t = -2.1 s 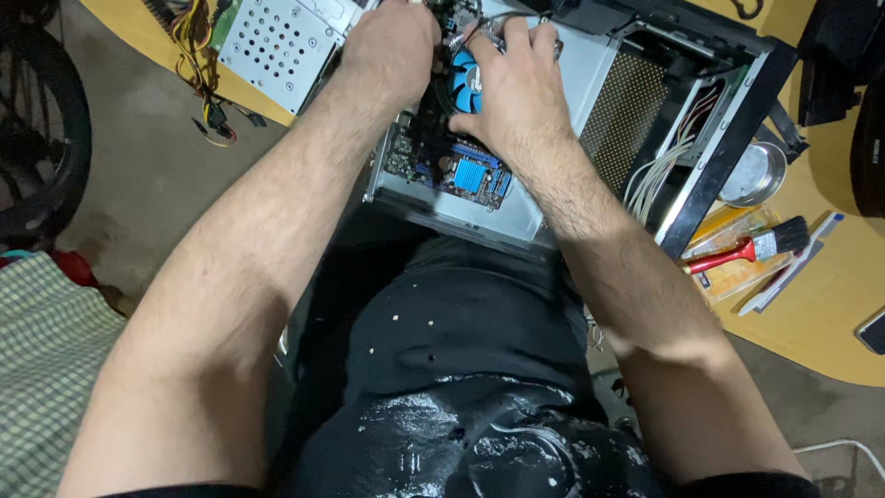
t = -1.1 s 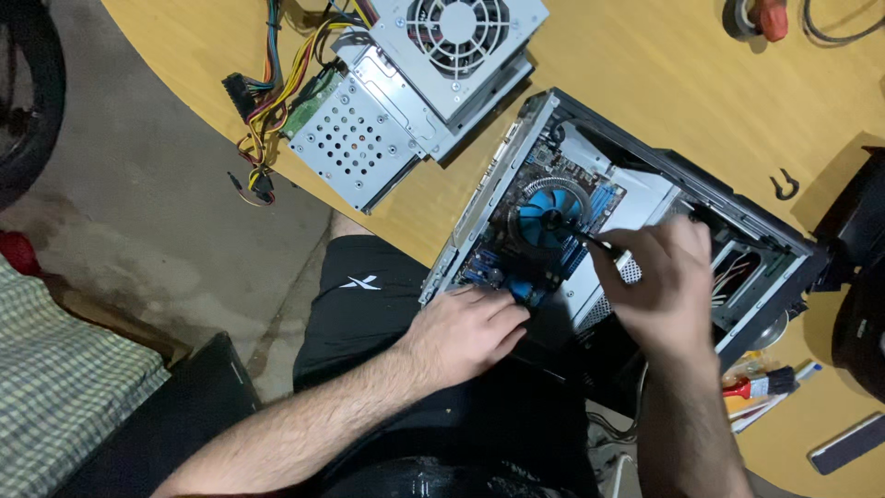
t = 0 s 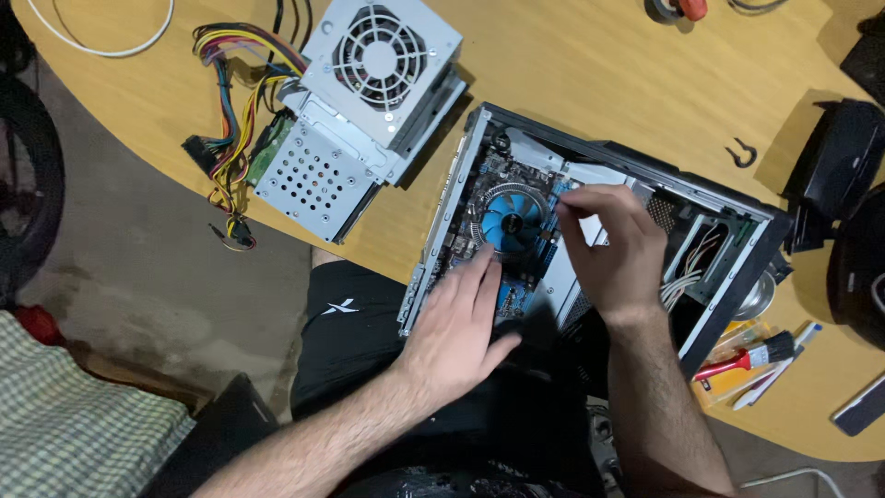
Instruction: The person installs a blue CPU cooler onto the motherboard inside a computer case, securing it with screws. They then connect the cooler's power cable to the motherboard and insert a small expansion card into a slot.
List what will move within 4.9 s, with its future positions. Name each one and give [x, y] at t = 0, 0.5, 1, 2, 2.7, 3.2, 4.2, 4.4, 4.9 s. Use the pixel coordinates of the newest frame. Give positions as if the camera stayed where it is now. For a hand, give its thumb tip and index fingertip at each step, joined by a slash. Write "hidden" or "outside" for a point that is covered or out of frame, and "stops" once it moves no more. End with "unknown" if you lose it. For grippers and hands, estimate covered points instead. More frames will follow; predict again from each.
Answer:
open black computer case: [588, 246] [606, 252] [619, 260] stops
CPU cooler power cable: [552, 214] [545, 216] [526, 227] [505, 228] [536, 195] [519, 186] [554, 195] [552, 188] [554, 180]
left hand: [516, 337]/[496, 264] [504, 281]/[492, 233] [477, 211]/[470, 210] [460, 218]/[461, 213] [520, 282]/[493, 219] [509, 289]/[479, 226] [551, 257]/[547, 250] [567, 228]/[563, 202] [552, 203]/[550, 181]
right hand: [561, 200]/[557, 195] [562, 216]/[560, 210] [548, 240]/[542, 236] [543, 220]/[533, 219] [555, 209]/[545, 196] [546, 204]/[534, 192] [567, 198]/[563, 193] [562, 192]/[562, 188] [560, 184]/[568, 197]

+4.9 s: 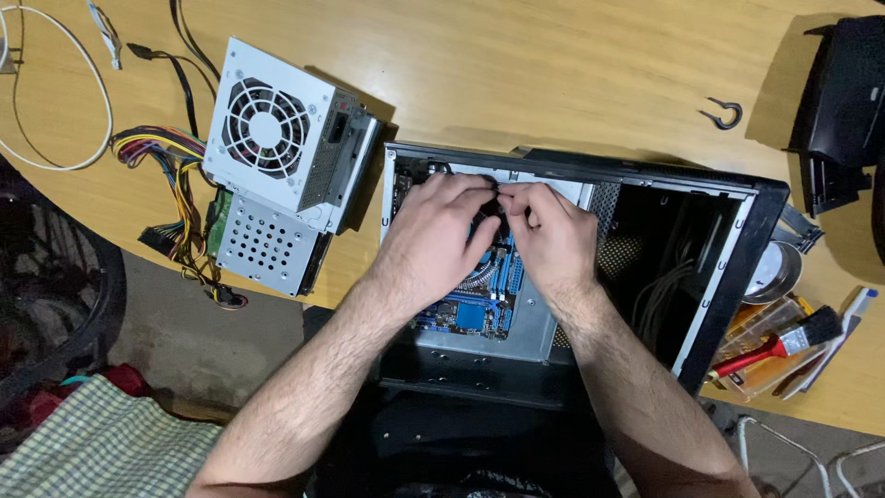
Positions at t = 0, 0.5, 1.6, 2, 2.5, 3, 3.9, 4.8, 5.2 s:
right hand: [506, 197]/[513, 212] [519, 235]/[508, 225] [498, 259]/[523, 247] [500, 259]/[529, 247] [499, 258]/[530, 246] [498, 257]/[529, 246] [498, 259]/[489, 215] [498, 256]/[492, 204] [495, 256]/[493, 206]

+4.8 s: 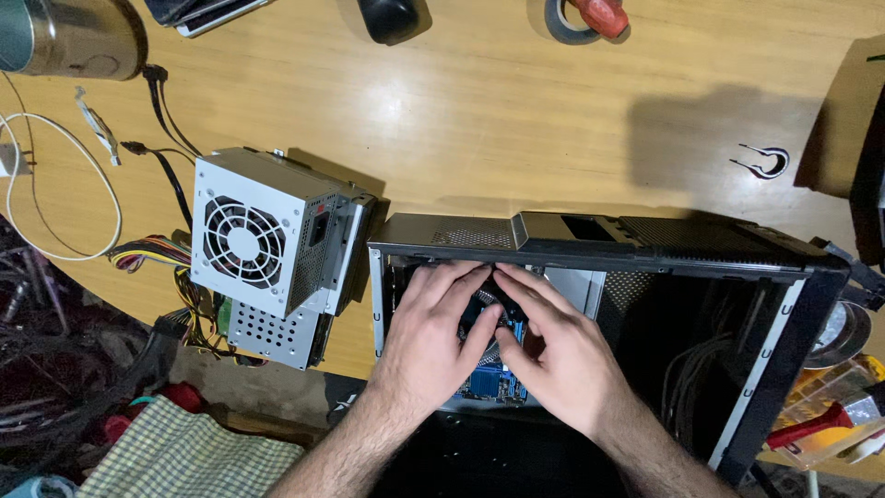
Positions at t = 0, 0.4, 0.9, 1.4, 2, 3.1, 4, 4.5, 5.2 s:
CPU cooler power cable: [491, 271] [491, 271] [492, 273] [491, 272] [488, 271] [483, 273] hidden hidden [463, 280]
left hand: [495, 307]/[488, 265] [496, 310]/[488, 271] [494, 308]/[491, 269] [493, 305]/[488, 266] [493, 304]/[488, 267] [497, 316]/[476, 270] [512, 330]/[488, 279] [516, 332]/[486, 280] [503, 355]/[482, 303]
right hand: [503, 334]/[494, 274] [502, 329]/[497, 272] [499, 333]/[497, 275] [496, 341]/[495, 275] [490, 343]/[492, 274] [491, 342]/[500, 314] [500, 347]/[520, 331] [503, 351]/[518, 331] [510, 328]/[534, 331]

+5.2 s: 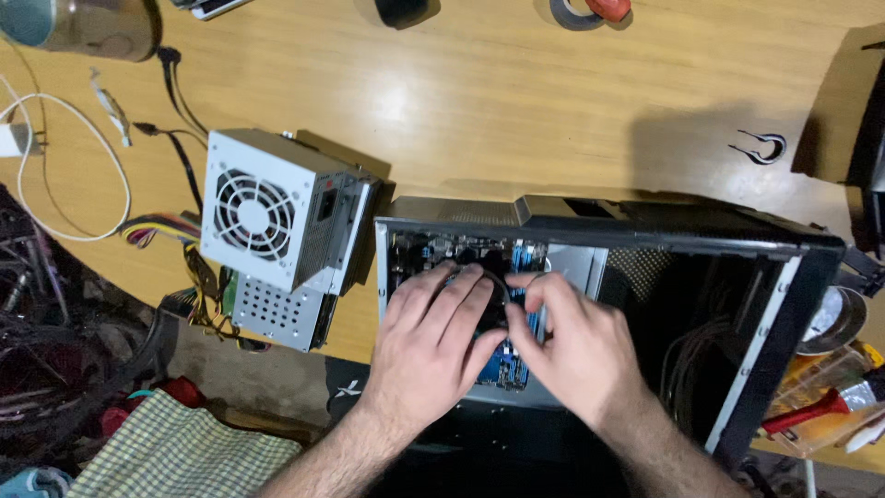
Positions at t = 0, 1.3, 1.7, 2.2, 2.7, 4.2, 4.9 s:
left hand: [506, 333]/[486, 284] outside outside [395, 457]/[377, 479] [394, 398]/[377, 411] [487, 462]/[474, 450] [489, 468]/[474, 453]
right hand: [513, 310]/[537, 313] outside outside outside [642, 477]/[644, 433] [500, 415]/[520, 356] [502, 419]/[514, 365]

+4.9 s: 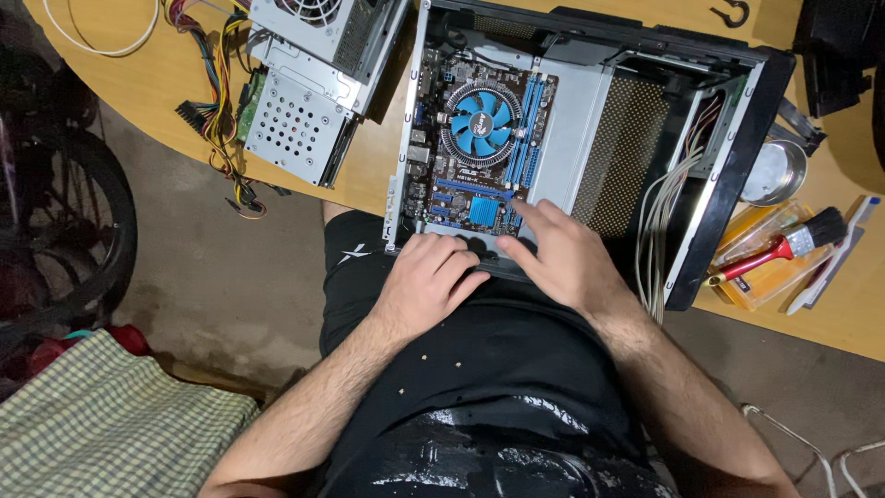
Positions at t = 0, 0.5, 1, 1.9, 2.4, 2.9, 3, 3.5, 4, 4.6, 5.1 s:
black RAM stick: [834, 267] [834, 267] [834, 267] [834, 267] [834, 267] [853, 280] outside [622, 313] [570, 320] [570, 324] [578, 324]
left hand: [488, 274]/[475, 263] [487, 273]/[476, 262] [484, 278]/[479, 262] [608, 340]/[612, 321] [626, 351]/[634, 337] [627, 350]/[631, 339] [632, 350]/[636, 340] [618, 327]/[593, 326] [567, 333]/[560, 322] [553, 330]/[559, 313] [557, 308]/[572, 306]
right hand: [502, 238]/[513, 205] [501, 237]/[512, 204] [504, 235]/[515, 205] [816, 324]/[810, 316] [796, 291]/[809, 301] [829, 311]/[838, 308] [852, 330]/[850, 330] [632, 351]/[645, 356] [571, 343]/[576, 334] [560, 351]/[570, 324] [568, 349]/[575, 328]

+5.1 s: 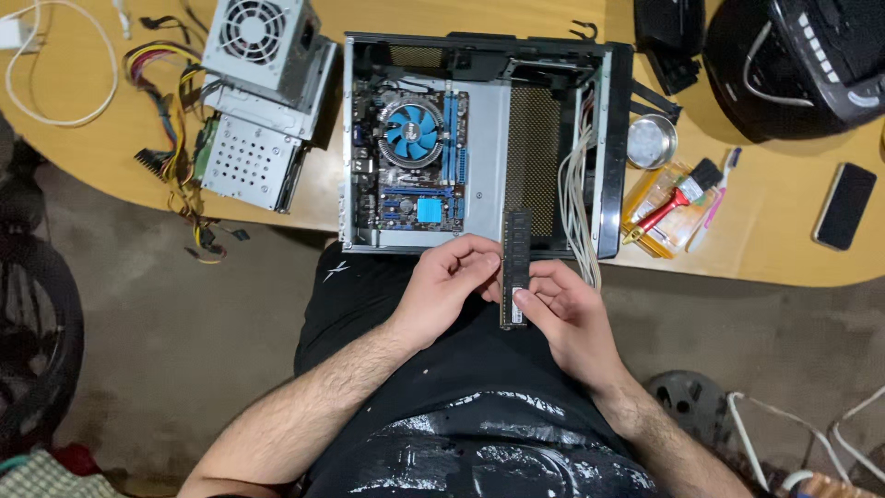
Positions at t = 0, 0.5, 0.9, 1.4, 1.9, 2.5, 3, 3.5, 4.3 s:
black RAM stick: [514, 268] [525, 273] [511, 279] [510, 245] [549, 214] [528, 190] [461, 115] [460, 103] [485, 149]
left hand: [495, 260]/[508, 257] [506, 276]/[510, 277] [488, 297]/[487, 267] [475, 280]/[467, 249] [489, 246]/[468, 205] [494, 261]/[454, 207] [492, 261]/[458, 207] [490, 258]/[459, 211] [469, 220]/[465, 206]
right hand: [513, 296]/[514, 275] [531, 304]/[531, 283] [543, 282]/[538, 276] [527, 262]/[566, 195] [550, 211]/[555, 211] [526, 188]/[518, 182] [476, 134]/[476, 135] [482, 113]/[455, 97] [491, 152]/[492, 154]

